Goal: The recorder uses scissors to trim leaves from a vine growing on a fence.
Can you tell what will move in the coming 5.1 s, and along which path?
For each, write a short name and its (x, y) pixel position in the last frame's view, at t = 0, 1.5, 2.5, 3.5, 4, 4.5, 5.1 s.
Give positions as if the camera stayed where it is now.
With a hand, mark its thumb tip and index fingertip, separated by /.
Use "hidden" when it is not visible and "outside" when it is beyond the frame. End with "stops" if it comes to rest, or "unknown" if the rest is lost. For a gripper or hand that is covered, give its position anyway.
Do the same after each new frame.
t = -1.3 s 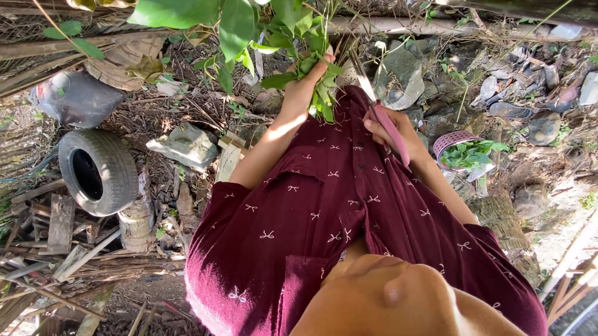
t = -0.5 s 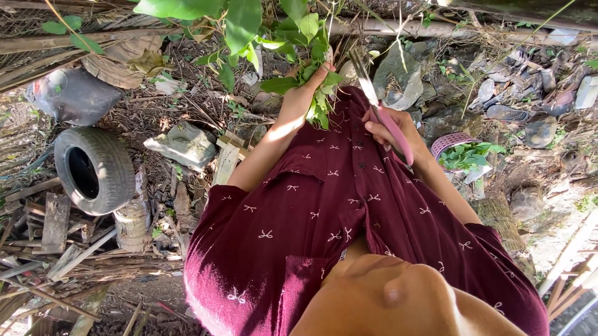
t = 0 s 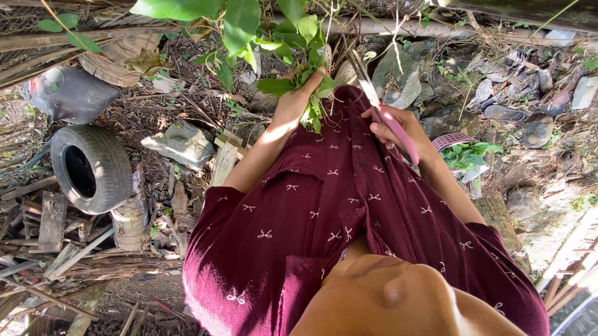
pink-handled scissors: (377, 107) (375, 101) (352, 79) (380, 84) (381, 83) (364, 74) (360, 69)
bunch of green vine leaves: (306, 82) (303, 93) (298, 106) (302, 21) (308, 30) (305, 59) (299, 67)
left hand: (321, 72)/(326, 73) (315, 85)/(318, 81) (311, 101)/(314, 103) (323, 17)/(314, 4) (325, 40)/(318, 22) (322, 65)/(313, 42) (316, 69)/(320, 46)
right hand: (370, 125)/(366, 120) (367, 120)/(366, 115) (347, 102)/(352, 93) (368, 106)/(367, 93) (369, 108)/(370, 94) (351, 95)/(355, 75) (347, 90)/(352, 75)

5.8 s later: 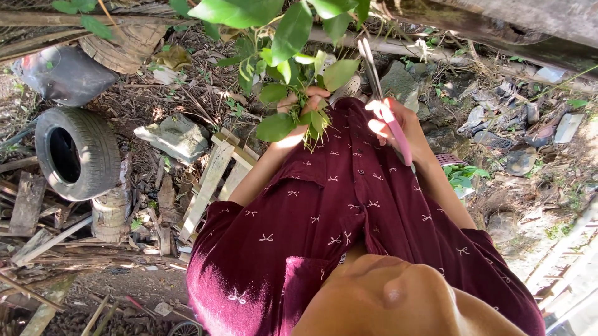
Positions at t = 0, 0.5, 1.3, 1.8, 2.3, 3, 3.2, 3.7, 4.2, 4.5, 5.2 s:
pink-handled scissors: (381, 103) (370, 68) (374, 79) (360, 83) (352, 75) (389, 94) (397, 96) (406, 83) (419, 100) (401, 106) (394, 93)
bunch of green vine leaves: (299, 105) (316, 106) (303, 117) (298, 126) (274, 118) (272, 68) (284, 46) outside (319, 53) (311, 51) (300, 76)
left hand: (318, 101)/(323, 96) (299, 109)/(328, 108) (322, 109)/(326, 105) (305, 135)/(307, 123) (279, 114)/(285, 102) (301, 43)/(300, 27) (300, 10)/outside outside (324, 62)/(323, 40) (324, 63)/(322, 46) (312, 86)/(307, 67)
right hand: (371, 124)/(370, 111) (349, 93)/(355, 78) (351, 113)/(358, 94) (344, 114)/(353, 86) (338, 107)/(344, 78) (362, 108)/(367, 87) (368, 111)/(376, 88) (379, 101)/(390, 83) (393, 119)/(403, 98) (383, 129)/(394, 107) (378, 123)/(382, 87)

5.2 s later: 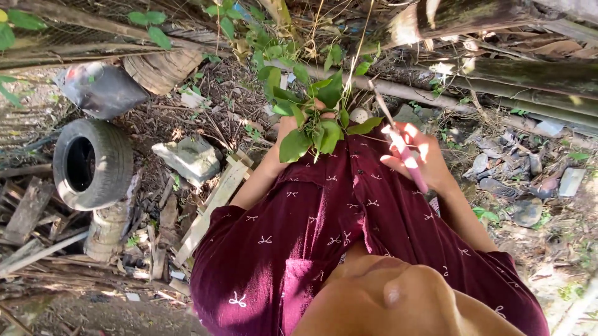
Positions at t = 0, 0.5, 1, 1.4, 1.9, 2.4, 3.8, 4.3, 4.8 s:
pink-handled scissors: (397, 135) (388, 125) (382, 120) (384, 121) (361, 124) (356, 121) (329, 128) (320, 122) (332, 120)
bunch of green vine leaves: (316, 114) (307, 130) (305, 135) (288, 129) (303, 138) (297, 144) (280, 168) (286, 175) (281, 175)
left hand: (325, 123)/(323, 107) (324, 131)/(316, 120) (323, 137)/(312, 127) (279, 116)/(287, 114) (294, 128)/(305, 116) (299, 138)/(302, 128) (285, 163)/(286, 155) (293, 170)/(297, 165) (284, 168)/(289, 165)
right hand: (382, 159)/(386, 130) (372, 147)/(379, 120) (369, 139)/(374, 121) (373, 144)/(375, 120) (355, 148)/(353, 121) (350, 142)/(353, 125) (329, 147)/(331, 141) (322, 139)/(321, 133) (332, 139)/(329, 132)

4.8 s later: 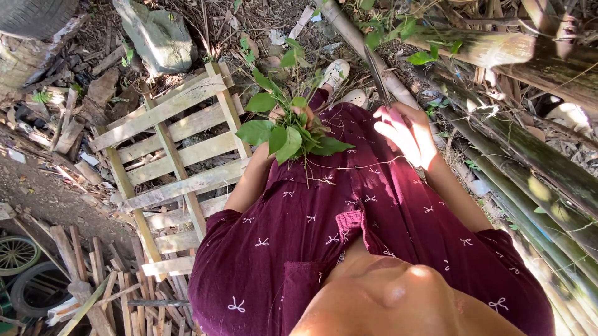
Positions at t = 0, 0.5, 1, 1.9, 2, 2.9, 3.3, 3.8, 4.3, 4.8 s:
pink-handled scissors: (389, 106) (387, 107) (381, 114) (379, 126) (379, 128) (379, 125) (384, 121) (403, 130) (417, 140) (414, 138)
bunch of green vine leaves: (290, 123) (266, 113) (302, 119) (306, 130) (312, 132) (307, 131) (292, 114) (337, 64) (394, 39) (366, 63)
left hand: (297, 117)/(303, 117) (278, 117)/(283, 109) (314, 114)/(314, 109) (319, 133)/(320, 125) (321, 138)/(321, 131) (312, 137)/(318, 124) (305, 110)/(304, 108) (360, 54)/(355, 56) (421, 39)/(415, 30) (382, 51)/(386, 50)
right hand: (377, 125)/(377, 116) (373, 123)/(376, 108) (371, 133)/(373, 120) (374, 143)/(372, 136) (374, 146)/(373, 138) (371, 139)/(371, 135) (375, 137)/(375, 131) (386, 140)/(388, 131) (399, 149)/(401, 139) (397, 151)/(400, 142)

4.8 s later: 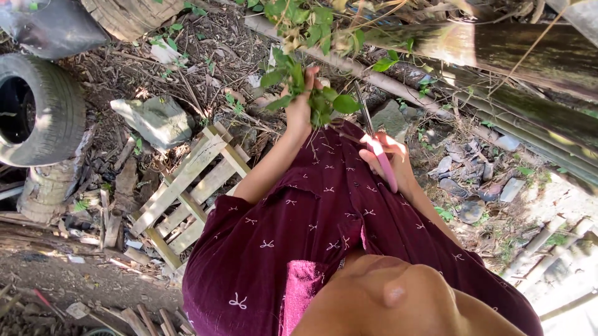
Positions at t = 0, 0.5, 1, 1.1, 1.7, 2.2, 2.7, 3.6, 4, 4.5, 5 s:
pink-handled scissors: (373, 136) (343, 129) (329, 123) (328, 121) (333, 120) (371, 121) (384, 130) (401, 138) (403, 136) (388, 133) (358, 131)
bunch of green vine leaves: (305, 89) (276, 122) (277, 129) (278, 129) (275, 135) (259, 114) (301, 92) (373, 69) (369, 72) (323, 102) (309, 126)
left hand: (312, 74)/(318, 71) (285, 111)/(295, 111) (290, 118)/(300, 120) (291, 118)/(301, 120) (284, 123)/(294, 127) (264, 102)/(270, 104) (320, 85)/(316, 90) (386, 47)/(379, 49) (379, 51)/(379, 56) (336, 99)/(337, 104) (323, 126)/(327, 128)
right hand: (362, 153)/(363, 143) (341, 151)/(343, 132) (328, 139)/(324, 128) (331, 135)/(326, 128) (334, 139)/(330, 127) (364, 136)/(364, 129) (371, 143)/(373, 135) (385, 147)/(391, 140) (388, 145)/(392, 139) (377, 147)/(376, 141) (354, 149)/(356, 145)

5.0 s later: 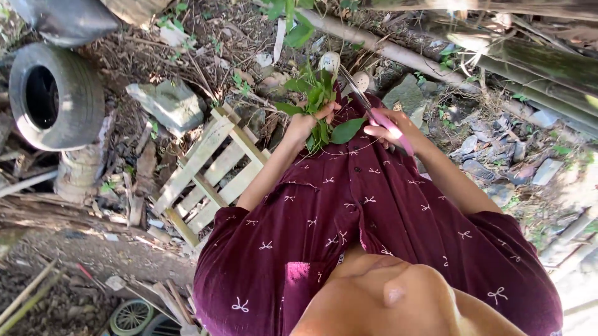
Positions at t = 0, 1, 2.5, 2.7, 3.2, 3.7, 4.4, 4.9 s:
pink-handled scissors: (371, 109) (367, 111) (381, 99) (389, 95) (390, 98) (390, 92) (385, 96) (383, 118)
bunch of green vine leaves: (318, 105) (317, 113) (282, 112) (269, 106) (254, 104) (261, 94) (267, 41) (339, 19)
left hand: (333, 104)/(337, 107) (334, 116)/(338, 121) (294, 104)/(299, 110) (278, 95)/(284, 110) (261, 91)/(268, 104) (283, 94)/(274, 92) (266, 21)/(278, 32) (331, 2)/(339, 3)
right hand: (366, 129)/(369, 124) (360, 128)/(365, 127) (373, 115)/(369, 110) (377, 116)/(373, 108) (378, 120)/(374, 109) (375, 115)/(374, 105) (363, 109)/(375, 88) (361, 118)/(380, 101)

